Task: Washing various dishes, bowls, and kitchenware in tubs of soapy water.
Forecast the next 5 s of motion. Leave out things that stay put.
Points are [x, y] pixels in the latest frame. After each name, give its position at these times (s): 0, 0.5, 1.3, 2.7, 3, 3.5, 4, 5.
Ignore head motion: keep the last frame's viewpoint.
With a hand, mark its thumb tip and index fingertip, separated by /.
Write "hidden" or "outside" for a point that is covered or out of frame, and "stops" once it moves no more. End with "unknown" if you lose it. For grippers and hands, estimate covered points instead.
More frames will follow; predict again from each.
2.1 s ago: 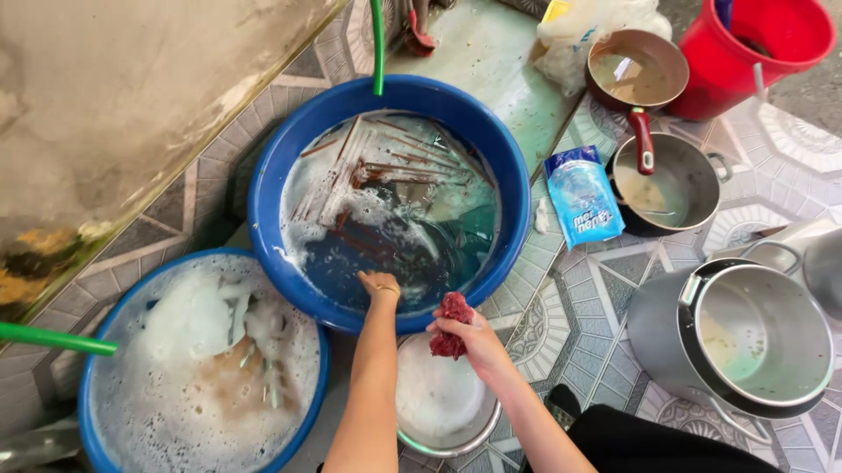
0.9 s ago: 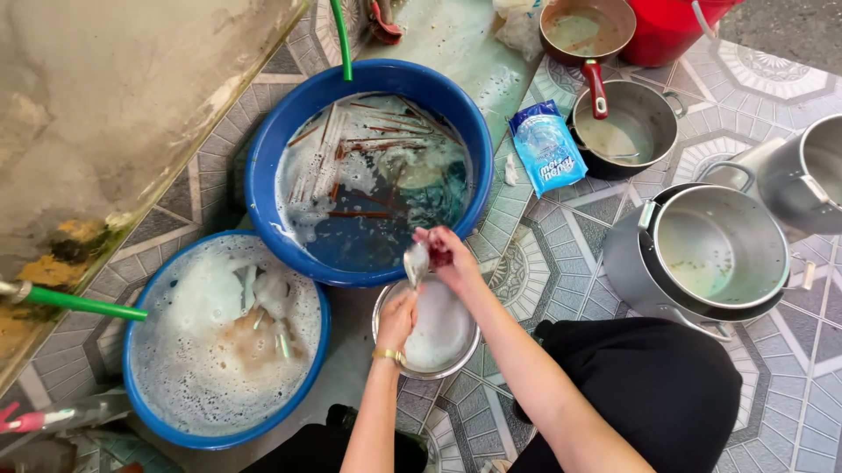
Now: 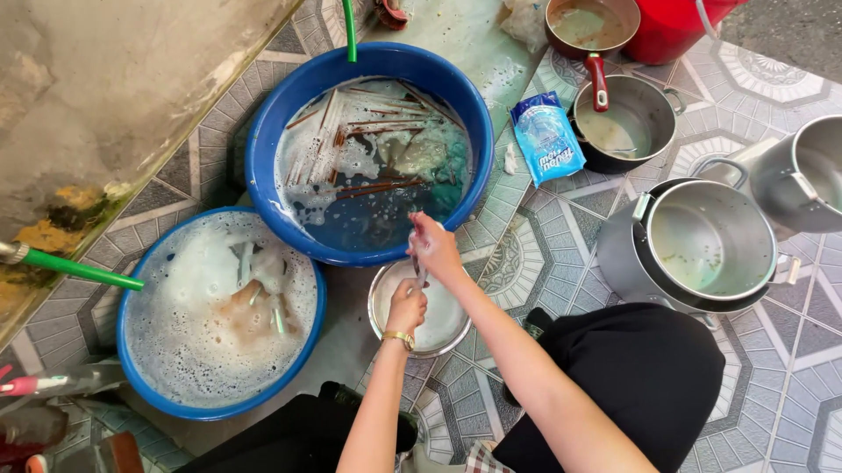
red mesh scrubber: [420, 239] [396, 255] [418, 247] [448, 245] [445, 245] [446, 247] [417, 286] [431, 277]
metal spoon: [418, 267] [386, 239] [393, 249] hidden hidden hidden hidden hidden
metal spoon: hidden hidden hidden hidden hidden [372, 166] [408, 294] [423, 292]
left hand: [418, 286]/[424, 284] [401, 269]/[399, 254] [377, 280]/[382, 269] [396, 187]/[390, 188] [377, 212]/[372, 212] [373, 193]/[372, 206] [407, 310]/[400, 301] [426, 306]/[426, 309]
right hand: [412, 236]/[409, 217] [395, 250]/[393, 235] [412, 223]/[410, 222] [437, 232]/[435, 230] [435, 229]/[431, 227] [454, 219]/[438, 221] [412, 293]/[416, 278] [425, 282]/[423, 274]

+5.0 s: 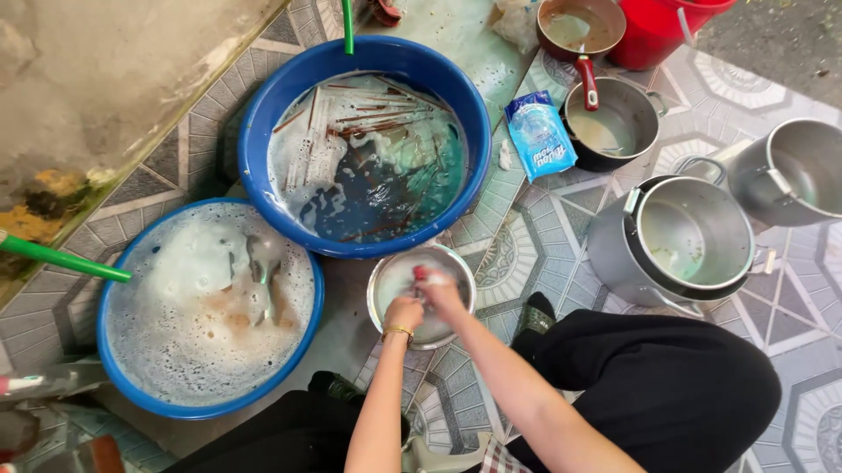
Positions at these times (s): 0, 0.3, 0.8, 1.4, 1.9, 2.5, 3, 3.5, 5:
red mesh scrubber: [422, 276] [411, 293] [405, 292] [421, 280] [424, 291] [436, 267] [426, 252] [414, 272] [415, 323]
metal spoon: [413, 292] [405, 296] [412, 281] [413, 299] [394, 278] [419, 280] [416, 278] [412, 277] hidden
left hand: [416, 305]/[416, 309] [414, 305]/[416, 316] [411, 304]/[414, 309] [409, 318]/[414, 321] [388, 299]/[397, 300] [413, 308]/[419, 303] [413, 302]/[410, 305] [407, 286]/[412, 286] [406, 202]/[397, 205]
right hand: [416, 281]/[413, 272] [418, 277]/[414, 275] [411, 282]/[409, 276] [412, 285]/[413, 274] [428, 301]/[419, 286] [437, 252]/[433, 253] [419, 256]/[423, 252] [425, 256]/[419, 258] [423, 330]/[415, 323]

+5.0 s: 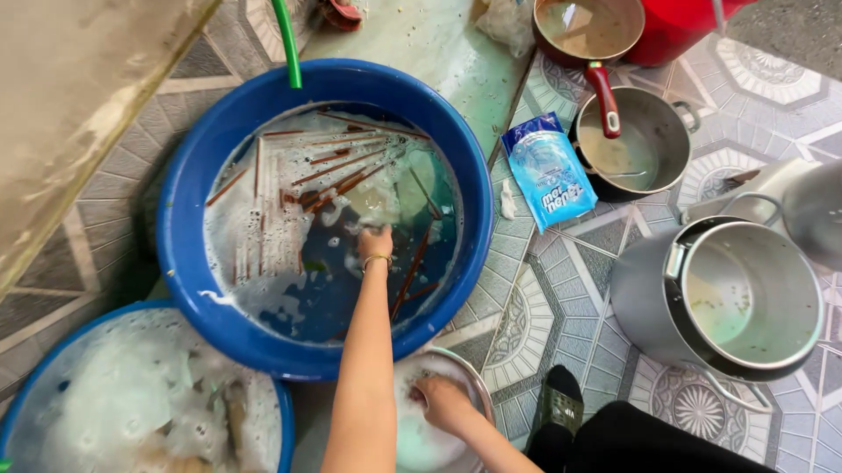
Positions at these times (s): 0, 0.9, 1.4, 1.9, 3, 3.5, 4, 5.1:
red mesh scrubber: [417, 394] [401, 403] [403, 408] [402, 405] [316, 395] [354, 352] [359, 393] [323, 386]
shallow white bowl: [382, 200] [351, 251] [356, 255] [374, 279] outside outside outside outside
left hand: [388, 227]/[378, 230] [322, 275]/[306, 262] [339, 258]/[312, 251] [363, 261]/[354, 245] [260, 402]/[294, 368] [287, 383]/[301, 360] [299, 370]/[309, 350] [297, 371]/[309, 347]
right hand: [429, 404]/[417, 394] [412, 413]/[408, 406] [411, 417]/[409, 409] [406, 417]/[406, 406] [325, 398]/[318, 398] [355, 380]/[343, 355] [362, 413]/[345, 391] [335, 389]/[331, 379]

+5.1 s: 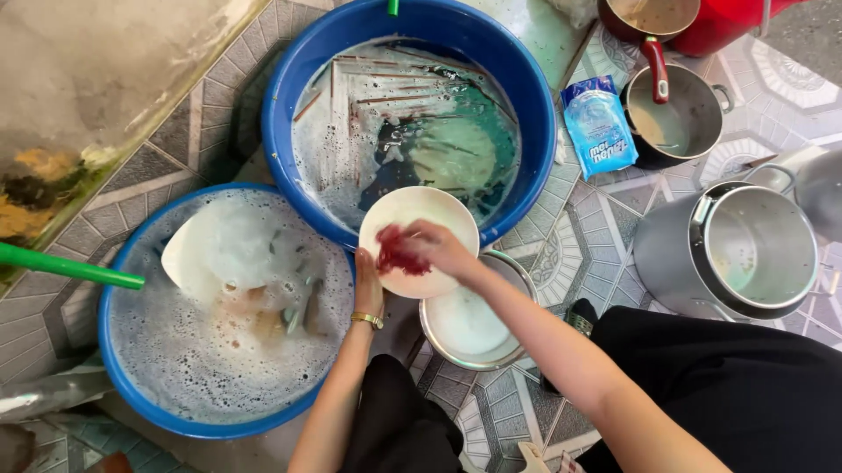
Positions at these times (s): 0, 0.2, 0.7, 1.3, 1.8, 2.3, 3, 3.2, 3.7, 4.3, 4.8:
red mesh scrubber: [399, 251] [408, 251] [423, 223] [387, 256] [395, 228] [399, 212] [446, 239] [396, 279] [436, 260] [447, 205] [390, 220]
shallow white bowl: [418, 242] [414, 244] [420, 252] [424, 251] [421, 248] [422, 247] [415, 252] [421, 246] [394, 240] [399, 248] [390, 256]
left hand: [363, 254]/[366, 245] [363, 251]/[367, 240] [367, 258]/[369, 246] [367, 254]/[372, 244] [367, 254]/[369, 245] [368, 254]/[366, 239] [364, 254]/[367, 240] [364, 253]/[366, 241] [343, 227]/[366, 229] [377, 259]/[362, 250] [336, 268]/[350, 262]
right hand: [409, 253]/[405, 247] [423, 233]/[422, 222] [417, 245]/[408, 225] [400, 278]/[383, 255] [398, 254]/[390, 234] [399, 242]/[388, 212] [438, 241]/[442, 218] [396, 295]/[394, 278] [430, 269]/[433, 257] [432, 204]/[437, 201] [384, 236]/[377, 216]

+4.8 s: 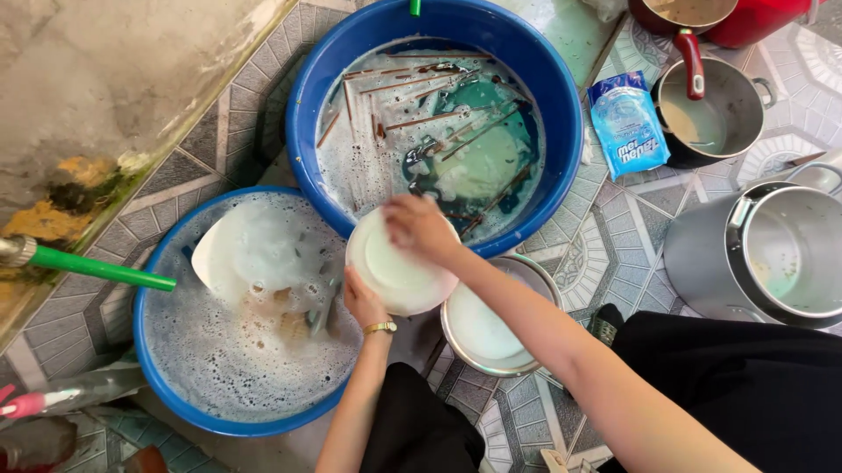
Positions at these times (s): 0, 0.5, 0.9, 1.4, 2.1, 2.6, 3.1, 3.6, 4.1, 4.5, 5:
red mesh scrubber: [401, 223] [378, 231] [369, 276] [408, 295] [375, 266] [423, 288] [429, 215] [421, 301] [352, 256] [405, 265] [391, 287]
shallow white bowl: [403, 259] [402, 259] [411, 263] [409, 260] [410, 265] [413, 266] [408, 264] [403, 265] [403, 263] [358, 252] [205, 290]
left hand: [349, 270]/[363, 264] [344, 273]/[349, 263] [347, 274]/[358, 267] [348, 273]/[354, 266] [345, 272]/[358, 265] [350, 266]/[362, 257] [345, 258]/[363, 256] [348, 259]/[360, 261] [373, 279]/[351, 257] [337, 272]/[317, 259] [245, 310]/[225, 310]
right hand: [396, 239]/[389, 220] [372, 239]/[370, 230] [365, 292]/[353, 261] [405, 299]/[399, 277] [377, 290]/[367, 263] [414, 281]/[414, 261] [415, 205]/[413, 208] [414, 313]/[400, 291] [343, 259]/[342, 252] [412, 238]/[406, 248] [387, 258]/[383, 265]

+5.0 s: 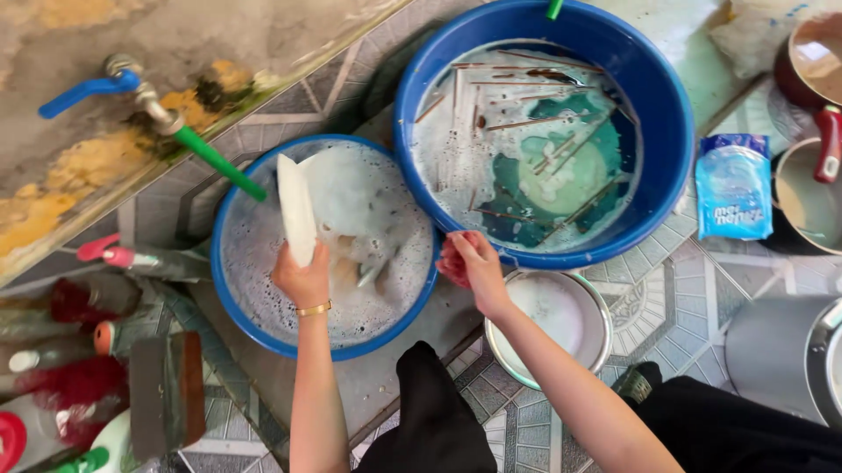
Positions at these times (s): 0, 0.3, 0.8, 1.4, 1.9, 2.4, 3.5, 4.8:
red mesh scrubber: [453, 263] [487, 272] [534, 285] [559, 288] [579, 287] [564, 277] [496, 226] [462, 200]
shallow white bowl: [297, 210] [318, 239] [343, 222] [382, 229] stops
shallow white bowl: [562, 173] [562, 173] [562, 173] [562, 173] [574, 166] [550, 171] [525, 182] [513, 187]
left hand: [319, 241]/[304, 235] [345, 257]/[350, 244] [390, 259]/[380, 227] [505, 206]/[501, 202] [521, 202]/[518, 207] [482, 186]/[468, 164] [439, 206]/[446, 204] [438, 214]/[438, 210]
right hand: [457, 235]/[451, 240] [491, 248]/[482, 247] [539, 261]/[530, 259] [571, 266]/[559, 263] [593, 264]/[578, 260] [575, 255]/[559, 253] [496, 250]/[507, 220] [460, 219]/[457, 189]

